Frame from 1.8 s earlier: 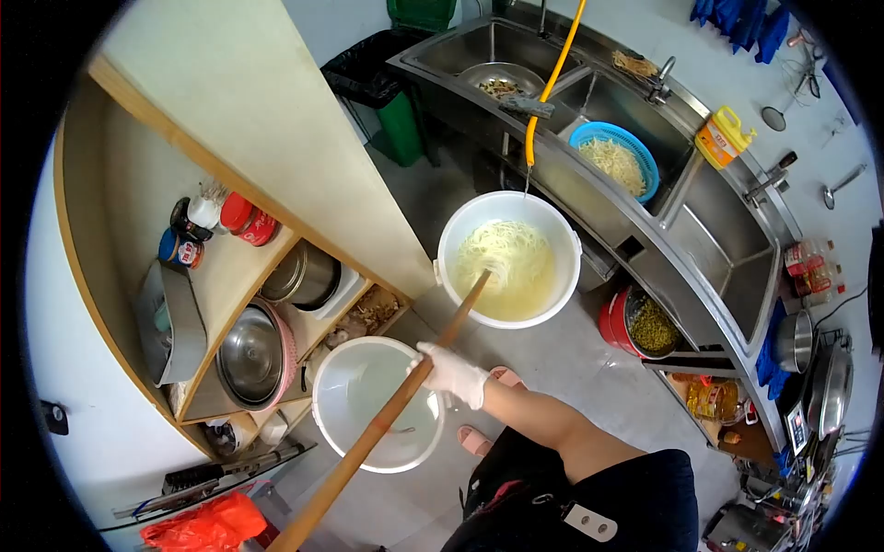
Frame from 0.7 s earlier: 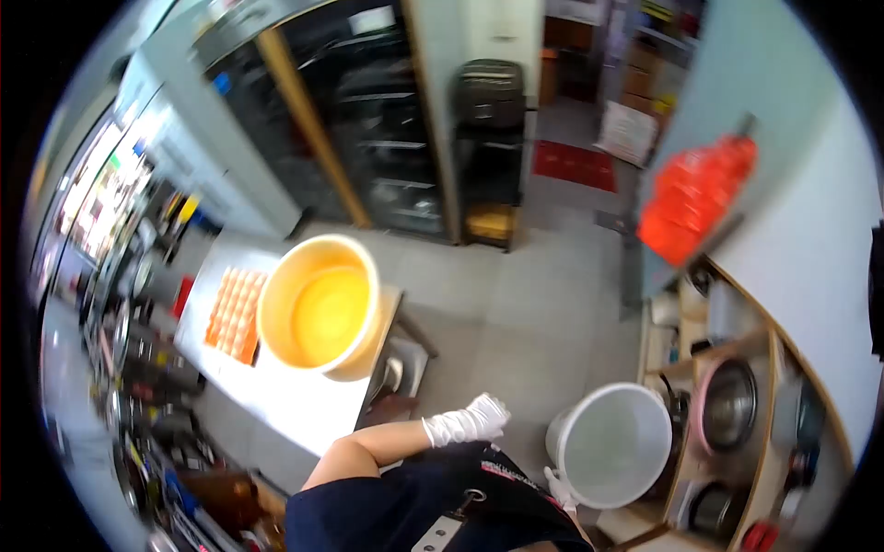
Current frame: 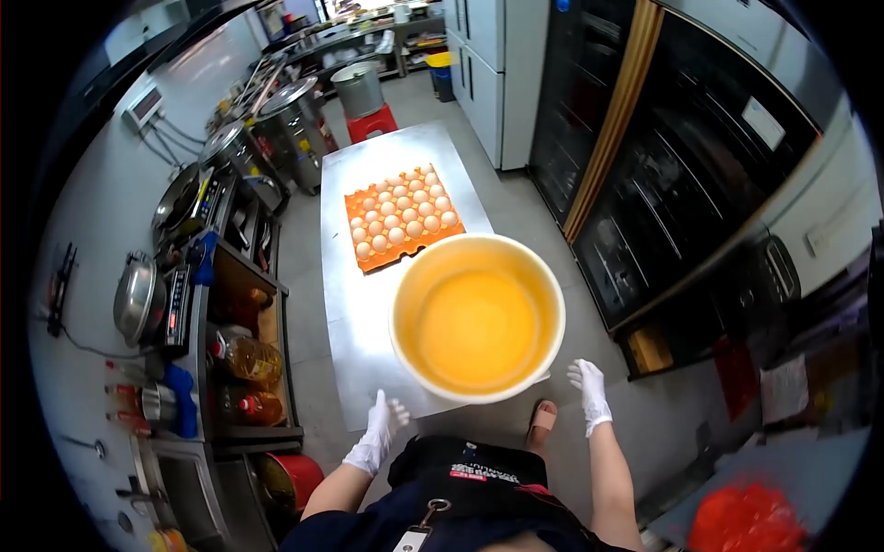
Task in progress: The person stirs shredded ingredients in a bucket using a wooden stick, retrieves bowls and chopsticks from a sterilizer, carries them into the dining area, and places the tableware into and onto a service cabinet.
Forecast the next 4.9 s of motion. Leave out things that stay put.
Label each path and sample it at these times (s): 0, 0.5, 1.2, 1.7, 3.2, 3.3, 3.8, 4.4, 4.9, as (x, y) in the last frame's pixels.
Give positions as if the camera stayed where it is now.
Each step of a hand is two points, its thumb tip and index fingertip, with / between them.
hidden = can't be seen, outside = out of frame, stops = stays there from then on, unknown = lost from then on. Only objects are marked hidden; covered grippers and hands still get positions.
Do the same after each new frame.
stainless steel work table: (394, 276) (410, 264) (413, 268) (416, 268) (435, 216) stops
left hand: (378, 388)/(397, 400) (437, 418)/(455, 419) (513, 399)/(512, 397) (509, 400)/(507, 399) (496, 334)/(489, 331) (481, 327)/(478, 326) (592, 116)/(593, 122) (655, 110)/(648, 112) (633, 100)/(630, 104)
right hand: (580, 363)/(573, 363) (542, 279)/(539, 286) (474, 204)/(475, 207) (468, 214)/(474, 213) (589, 226)/(590, 232) (597, 207)/(595, 213) (647, 154)/(648, 155) (651, 196)/(650, 201) (637, 139)/(643, 136)

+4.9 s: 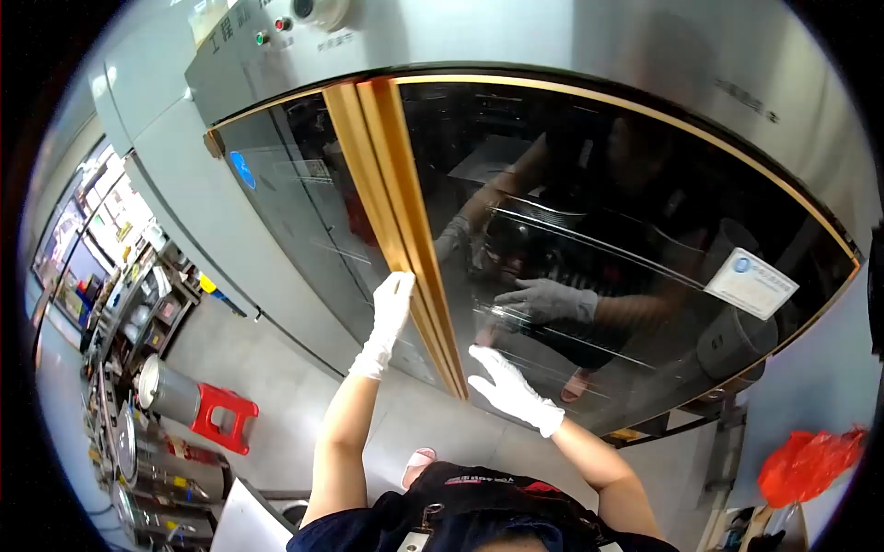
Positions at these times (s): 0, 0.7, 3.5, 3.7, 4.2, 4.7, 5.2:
gold-framed sterilizer door with white label: (608, 255) (606, 330) (811, 357) stops
gold-framed sterilizer door with blue sticker: (325, 228) (347, 182) (245, 228) stops
bunch of black chopsticks: hidden hidden (696, 246) (696, 246) (704, 236) (705, 224) (609, 156)
right hand: (475, 381)/(476, 352) (396, 367)/(403, 365) unknown

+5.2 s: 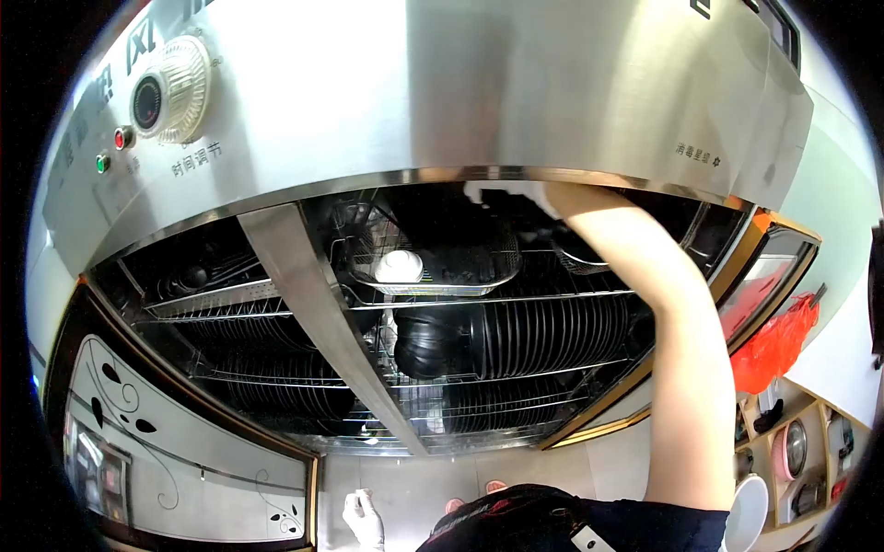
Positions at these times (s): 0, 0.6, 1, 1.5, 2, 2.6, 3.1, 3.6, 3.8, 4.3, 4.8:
wire chopstick basket: (431, 248) (431, 248) (431, 248) (431, 248) (431, 248) (431, 248) (436, 248) (442, 229) (455, 229) (491, 287) (577, 433)
bunch of black chopsticks: (495, 211) (453, 227) hidden hidden hidden hidden hidden hidden hidden hidden hidden
bunch of black chopsticks: hidden hidden (581, 238) (576, 241) (569, 212) (481, 211) hidden hidden hidden hidden hidden
left hand: (362, 492)/(368, 497) (363, 502)/(370, 505) (380, 473)/(382, 475) (393, 473)/(394, 477) (389, 447)/(392, 445) (396, 312)/(365, 289) (369, 259)/(364, 257) (359, 242)/(355, 242) (369, 235)/(365, 224) (385, 321)/(382, 300) outside
right hand: (487, 175)/(482, 170) (432, 206)/(439, 198) (532, 196)/(548, 173) (568, 231)/(571, 229) (537, 180)/(542, 194) (486, 176)/(492, 154) (501, 222)/(501, 228) (515, 196)/(522, 199) (526, 183)/(530, 191) (574, 246)/(575, 261) (662, 370)/(648, 375)

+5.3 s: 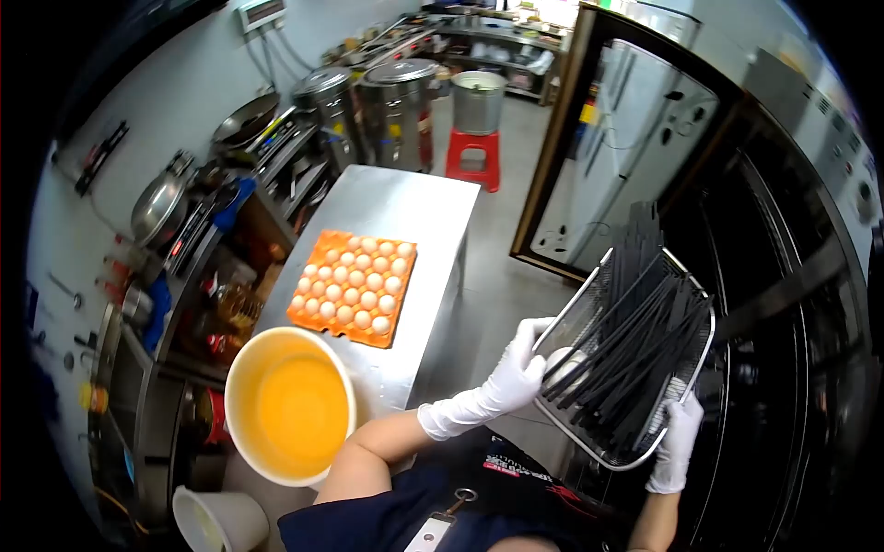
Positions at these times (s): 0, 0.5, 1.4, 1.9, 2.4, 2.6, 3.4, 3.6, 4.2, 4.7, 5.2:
wire chopstick basket: (626, 352) (498, 280) (440, 209) (444, 196) stops
stack of black bowls: (745, 378) (745, 378) (745, 378) (745, 378) (745, 378) (745, 378) (750, 374) (747, 379) (754, 371) (761, 365) (747, 342)
left hand: (539, 358)/(556, 324) (426, 297)/(429, 276) (407, 224)/(402, 222) (425, 188)/(417, 186) (421, 179)/(410, 172) (456, 159)/(445, 151) (739, 360)/(744, 354) (748, 362)/(737, 357) (764, 361)/(763, 361) (765, 355)/(765, 358) (738, 337)/(733, 338)
right hand: (671, 399)/(667, 382) (540, 295)/(533, 287) (479, 198)/(471, 192) (492, 191)/(493, 193) (529, 240)/(527, 247) (570, 277)/(566, 284) (758, 375)/(769, 396) (761, 378)/(767, 398) (772, 384)/(768, 398) (773, 382)/(776, 393) (764, 358)/(768, 370)

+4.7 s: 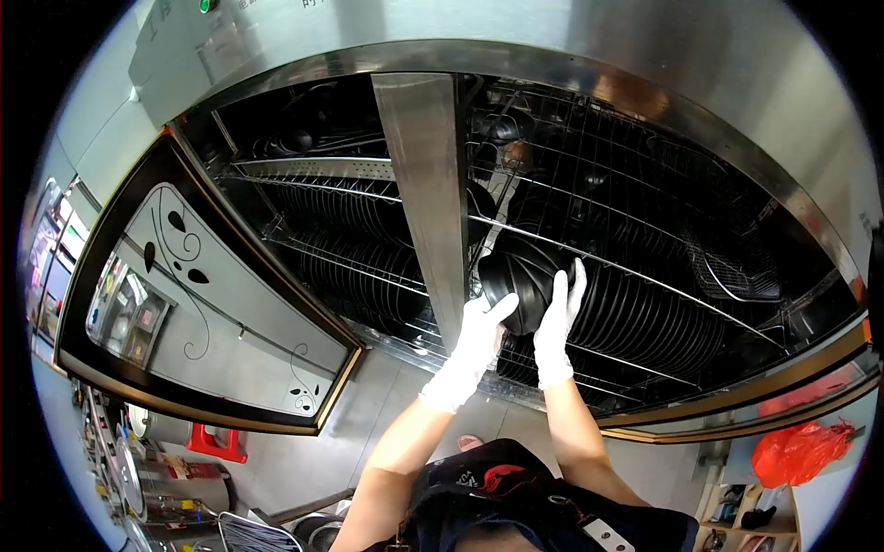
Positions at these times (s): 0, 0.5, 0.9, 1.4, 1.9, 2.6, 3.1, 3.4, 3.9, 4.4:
stack of black bowls: (525, 287) (484, 348) (287, 434) outside outside outside hidden hidden hidden hidden
stack of black bowls: (539, 214) (539, 214) (539, 214) (539, 214) (539, 214) (539, 214) (539, 214) (539, 214) (534, 239) (534, 240)
left hand: (516, 298)/(519, 289) (471, 393)/(470, 390) (305, 491)/(303, 474) outside outside outside (303, 475)/(296, 460) (502, 352)/(483, 317) (509, 273)/(500, 273) (520, 272)/(514, 257)
right hand: (561, 275)/(576, 259) (526, 355)/(545, 320) (301, 444)/(301, 401) outside/(227, 546) outside (266, 508)/(266, 506) (441, 359)/(438, 348) (542, 203)/(567, 194) (547, 166)/(569, 173) (548, 178)/(563, 179)

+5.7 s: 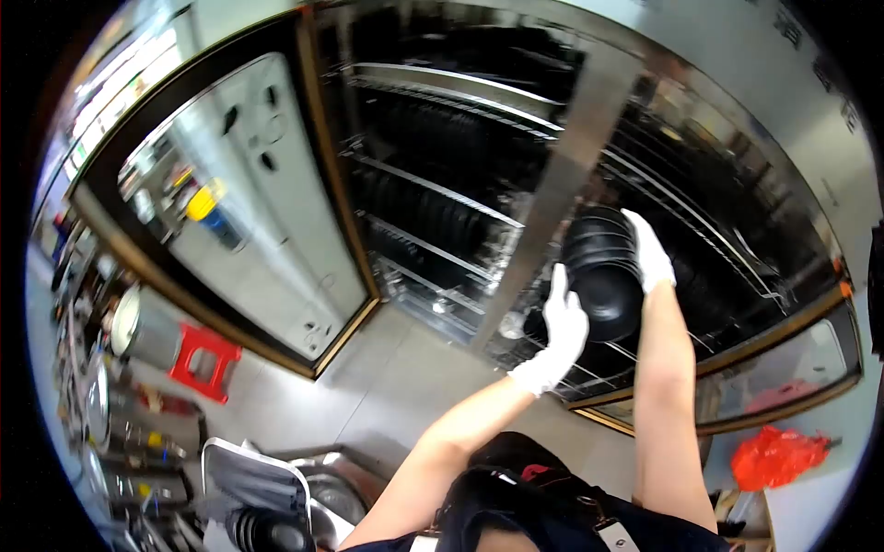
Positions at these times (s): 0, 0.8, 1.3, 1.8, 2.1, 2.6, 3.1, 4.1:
gold-framed sterilizer door with blue sticker: (235, 207) (235, 207) (235, 207) (235, 207) (235, 207) (235, 207) (226, 229) (306, 259)
stack of black bowls: (602, 273) (329, 439) (265, 489) (246, 483) (236, 477) (235, 472) (228, 473) (236, 478)
left hand: (571, 294)/(558, 265) (346, 476)/(313, 469) (289, 528)/(261, 529) (274, 515)/(243, 518) (267, 505)/(235, 506) (262, 508)/(233, 504) (261, 505)/(234, 504) (264, 503)/(240, 508)
right hand: (629, 213)/(612, 211) (281, 376)/(278, 395) (212, 446)/(218, 464) (198, 447)/(204, 460) (196, 447)/(202, 456) (195, 441)/(201, 448) (199, 344)/(198, 337) (201, 443)/(201, 432)

